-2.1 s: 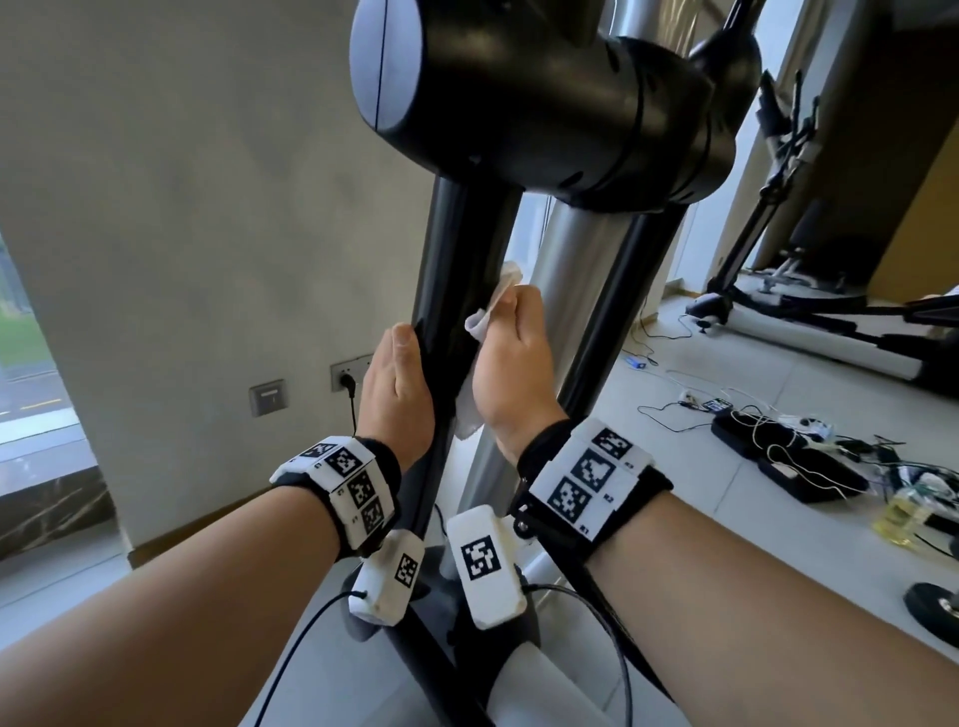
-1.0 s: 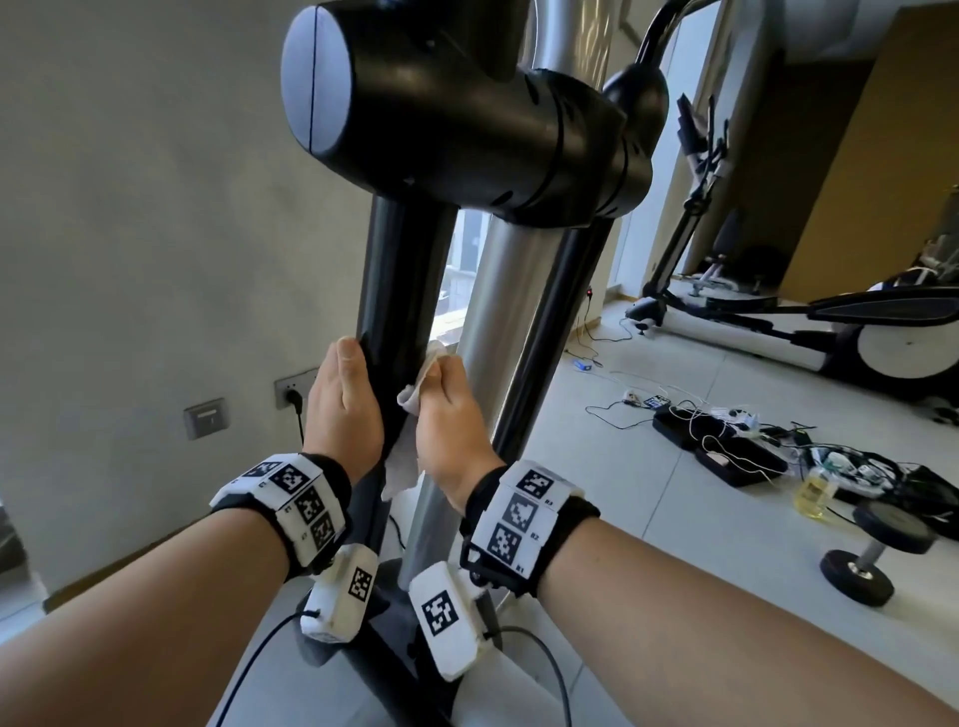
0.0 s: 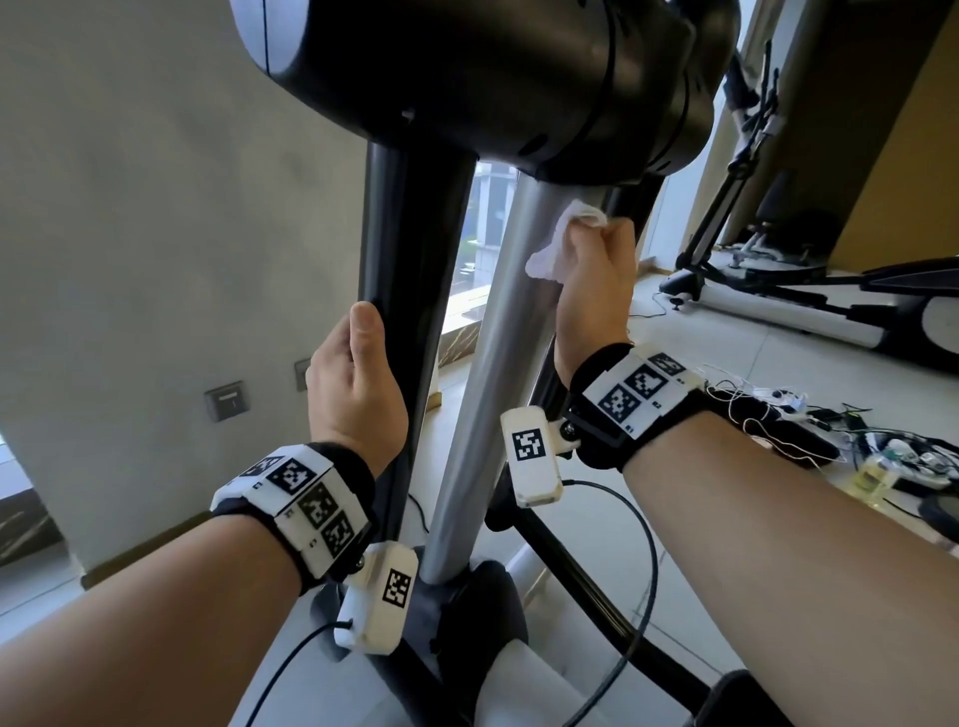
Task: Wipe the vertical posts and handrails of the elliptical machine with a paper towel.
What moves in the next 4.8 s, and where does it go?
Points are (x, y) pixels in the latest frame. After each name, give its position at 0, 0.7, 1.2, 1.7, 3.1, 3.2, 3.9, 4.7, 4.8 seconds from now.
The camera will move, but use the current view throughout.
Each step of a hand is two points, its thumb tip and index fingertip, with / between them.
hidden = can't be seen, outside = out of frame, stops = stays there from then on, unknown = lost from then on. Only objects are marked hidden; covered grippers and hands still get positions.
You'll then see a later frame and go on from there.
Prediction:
white paper towel: (563, 244) (552, 286) (508, 409) (507, 455) (554, 422) (564, 401) (496, 287) (495, 454) (482, 480)
right hand: (581, 224)/(572, 240) (554, 276)/(540, 279) (503, 405)/(500, 399) (513, 442)/(490, 451) (560, 423)/(538, 422) (575, 398)/(553, 398) (499, 303)/(494, 289) (466, 492)/(459, 498) (460, 521)/(455, 526)

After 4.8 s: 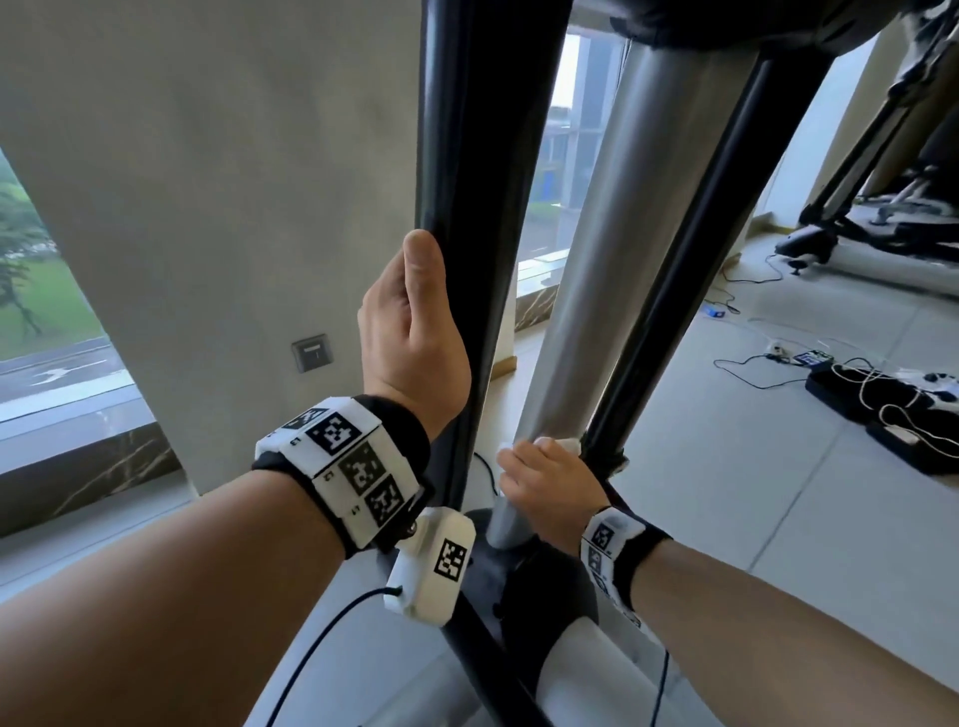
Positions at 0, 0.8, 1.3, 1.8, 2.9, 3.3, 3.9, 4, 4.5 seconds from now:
white paper towel: (557, 447) (544, 401) (734, 220) (750, 145) (755, 217) (668, 368) (646, 415) (664, 387) (713, 187)
left hand: (411, 236)/(420, 314) (407, 231)/(419, 307) (411, 239)/(421, 313) (412, 232)/(423, 325) (416, 224)/(416, 315) (391, 237)/(432, 305) (411, 218)/(443, 259) (405, 221)/(456, 280) (410, 233)/(430, 309)
right hand: (531, 488)/(525, 493) (560, 428)/(541, 428) (736, 246)/(735, 214) (744, 150)/(760, 141) (742, 228)/(735, 221) (664, 363)/(663, 364) (655, 413)/(640, 412) (669, 379)/(658, 375) (746, 202)/(724, 178)

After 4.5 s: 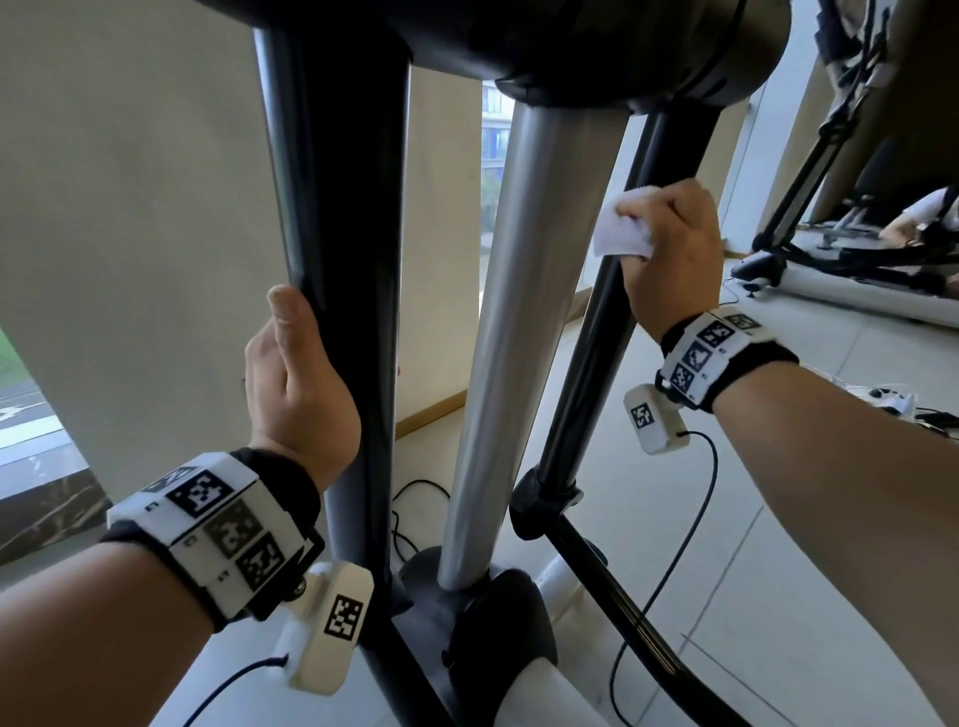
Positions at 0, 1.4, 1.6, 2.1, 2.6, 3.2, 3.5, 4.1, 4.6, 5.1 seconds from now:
white paper towel: (623, 228) (595, 329) (593, 347) (636, 330) outside outside outside outside hidden hidden
left hand: (270, 287)/(333, 353) (276, 285)/(336, 344) (265, 277)/(324, 353) (272, 289)/(309, 368) (66, 104)/(218, 159) outside outside outside outside outside
right hand: (654, 242)/(633, 220) (606, 343)/(598, 320) (605, 363)/(597, 339) (651, 340)/(633, 303) outside outside outside outside unknown

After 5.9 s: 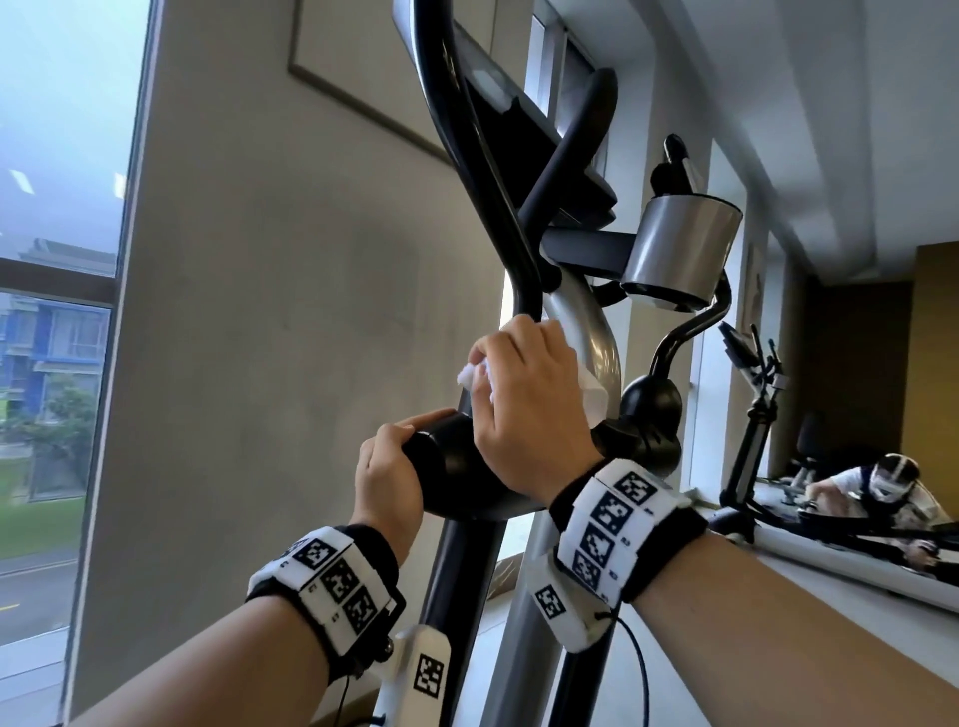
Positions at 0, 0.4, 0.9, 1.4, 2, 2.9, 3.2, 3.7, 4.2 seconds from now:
white paper towel: (509, 381) (498, 450) (509, 462) (580, 430) (564, 495) (592, 421) (609, 435) (614, 426) (609, 470)
left hand: (405, 427)/(456, 415) (404, 431)/(456, 419) (411, 426)/(462, 421) (521, 385)/(478, 402) (562, 401)/(498, 386) (558, 404)/(483, 391) stops
right hand: (483, 371)/(481, 369) (459, 461)/(449, 461) (509, 461)/(497, 466) (584, 424)/(577, 427) (576, 487)/(572, 498) (576, 409)/(583, 415) (623, 415)/(622, 429) (638, 390)/(628, 416) (601, 461)/(600, 468)

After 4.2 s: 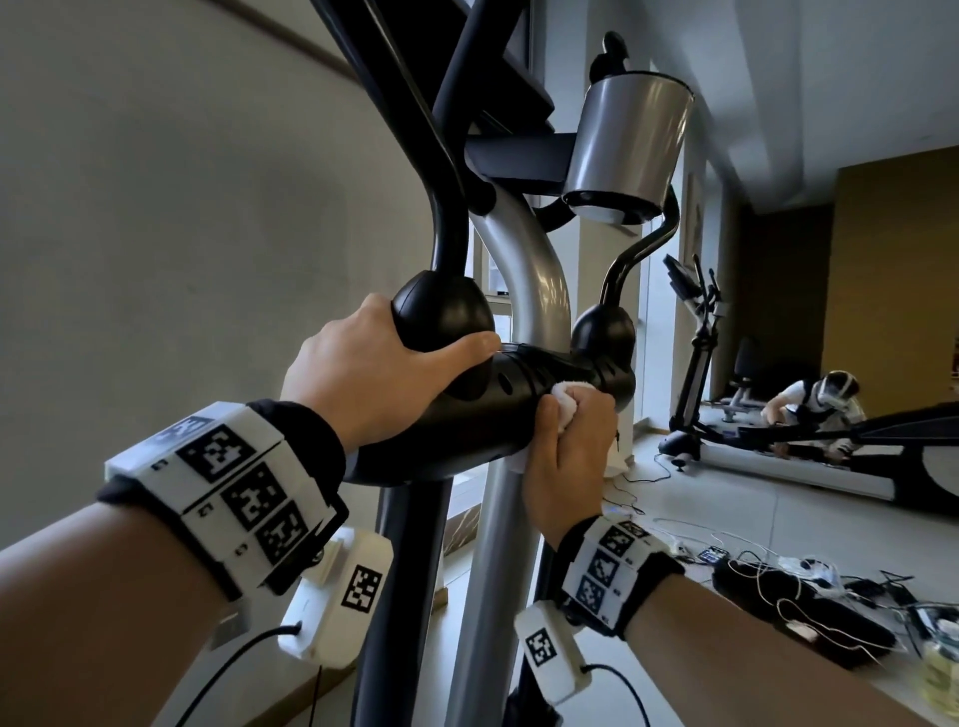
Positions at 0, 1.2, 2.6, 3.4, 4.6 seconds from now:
white paper towel: (560, 406) (598, 404) (577, 395) (580, 335) (575, 345)
left hand: (496, 332)/(412, 333) (496, 330)/(416, 330) (497, 297)/(420, 315) (483, 294)/(440, 310) (481, 291)/(440, 299)
right hand: (552, 397)/(551, 405) (619, 369)/(607, 385) (604, 352)/(582, 376) (574, 328)/(576, 338) (566, 337)/(564, 351)

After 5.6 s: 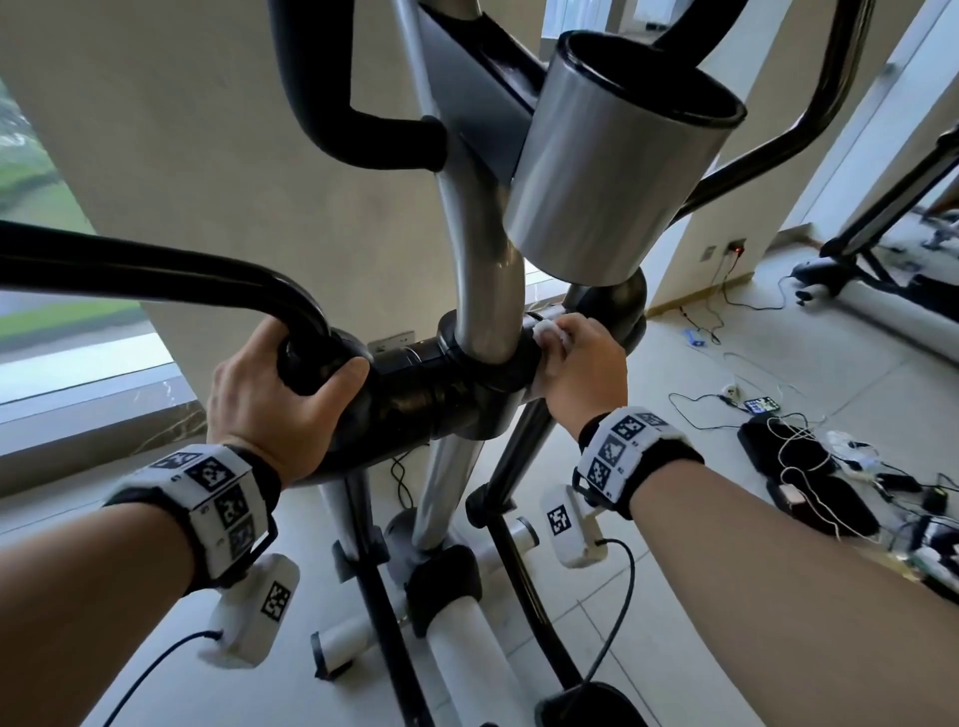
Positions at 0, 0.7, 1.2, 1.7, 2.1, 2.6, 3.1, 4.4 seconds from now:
white paper towel: (545, 337) (576, 288) (600, 328) (649, 284) (641, 338) (555, 400) (509, 430) (289, 233)
left hand: (351, 360)/(319, 336) (352, 359)/(319, 334) (350, 356)/(318, 332) (349, 359)/(317, 334) (350, 358)/(319, 334) (348, 359)/(319, 335) (349, 358)/(317, 336) outside
right hand: (551, 330)/(544, 338) (591, 293)/(584, 306) (611, 334)/(596, 325) (651, 285)/(625, 274) (644, 334)/(627, 336) (560, 386)/(559, 386) (518, 421)/(503, 425) (298, 197)/(320, 209)

